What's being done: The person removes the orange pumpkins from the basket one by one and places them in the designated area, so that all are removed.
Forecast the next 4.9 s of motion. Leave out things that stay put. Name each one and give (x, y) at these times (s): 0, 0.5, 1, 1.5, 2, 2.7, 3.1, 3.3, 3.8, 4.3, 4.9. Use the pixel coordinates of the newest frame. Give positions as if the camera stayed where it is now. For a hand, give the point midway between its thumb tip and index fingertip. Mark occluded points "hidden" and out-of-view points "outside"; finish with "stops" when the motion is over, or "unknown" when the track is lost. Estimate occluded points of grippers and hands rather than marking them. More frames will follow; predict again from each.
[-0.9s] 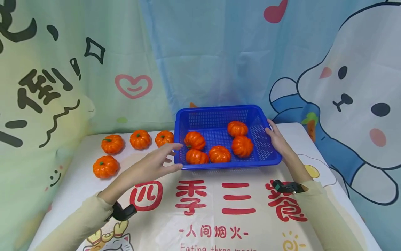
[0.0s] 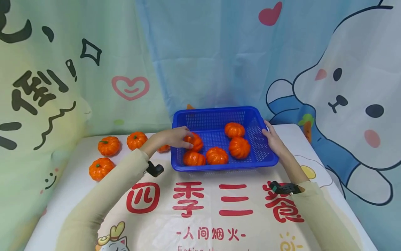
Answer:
small orange pumpkin: (194, 143) (196, 144) (196, 144) (184, 146) (130, 181) (133, 163) (133, 165) (133, 165) (129, 164) stops
left hand: (200, 141) (203, 142) (204, 143) (190, 146) (140, 175) (139, 157) (140, 159) (141, 159) (150, 167) (167, 180) (207, 135)

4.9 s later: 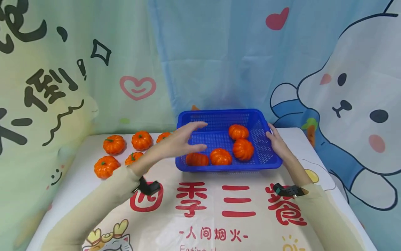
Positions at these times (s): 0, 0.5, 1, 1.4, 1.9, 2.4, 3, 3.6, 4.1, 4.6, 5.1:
small orange pumpkin: (239, 132) (239, 132) (239, 132) (239, 132) (234, 133) (204, 180) (169, 169) (159, 165) (157, 167) (158, 168) (154, 173)
left hand: (212, 135) (239, 115) (242, 128) (241, 129) (235, 134) (204, 178) (173, 168) (164, 162) (164, 164) (167, 165) (163, 170)

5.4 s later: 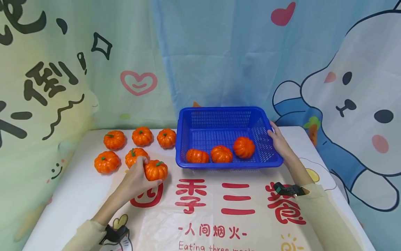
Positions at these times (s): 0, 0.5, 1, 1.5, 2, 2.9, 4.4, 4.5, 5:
small orange pumpkin: (156, 171) (164, 160) stops
small orange pumpkin: (244, 148) (244, 148) (244, 148) (244, 148) (244, 148) (244, 148) (238, 143) (230, 152) (175, 183)
left hand: (162, 170) (170, 159) (172, 158) (181, 165) (193, 178) (249, 135) (244, 143) (235, 150) (182, 179)

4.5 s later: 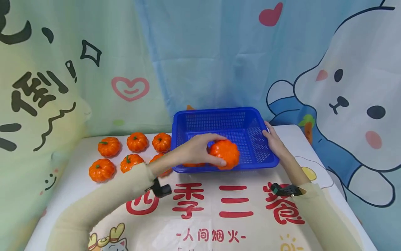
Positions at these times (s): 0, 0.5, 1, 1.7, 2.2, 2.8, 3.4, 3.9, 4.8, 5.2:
small orange pumpkin: (224, 155) (170, 188) (153, 184) (106, 159) (90, 162) (74, 164) (66, 167) (59, 172) (81, 198) (96, 196)
left hand: (230, 152) (177, 184) (159, 180) (112, 156) (96, 156) (81, 163) (75, 167) (65, 168) (94, 192) (107, 192)

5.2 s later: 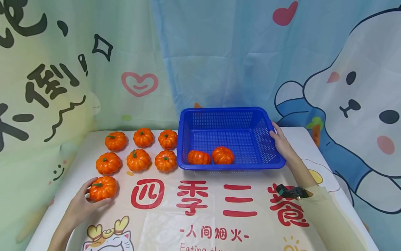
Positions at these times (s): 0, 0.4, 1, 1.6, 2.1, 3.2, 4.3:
small orange pumpkin: (103, 189) (103, 190) (96, 192) stops
small orange pumpkin: (223, 156) (223, 156) (223, 156) (223, 156) (223, 156) (224, 156) (204, 182)
left hand: (113, 186) (110, 186) (134, 176) (180, 183) (200, 179) (230, 154) (210, 177)

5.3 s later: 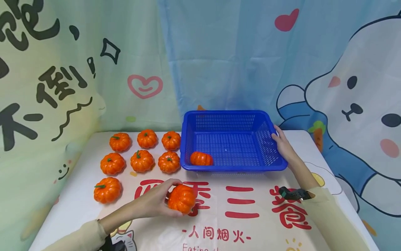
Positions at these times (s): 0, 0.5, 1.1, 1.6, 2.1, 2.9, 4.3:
small orange pumpkin: (182, 199) (176, 199) (145, 189) (130, 187) (130, 185) (139, 184) (137, 187)
left hand: (189, 196) (183, 196) (159, 186) (143, 183) (138, 180) (146, 182) (172, 196)

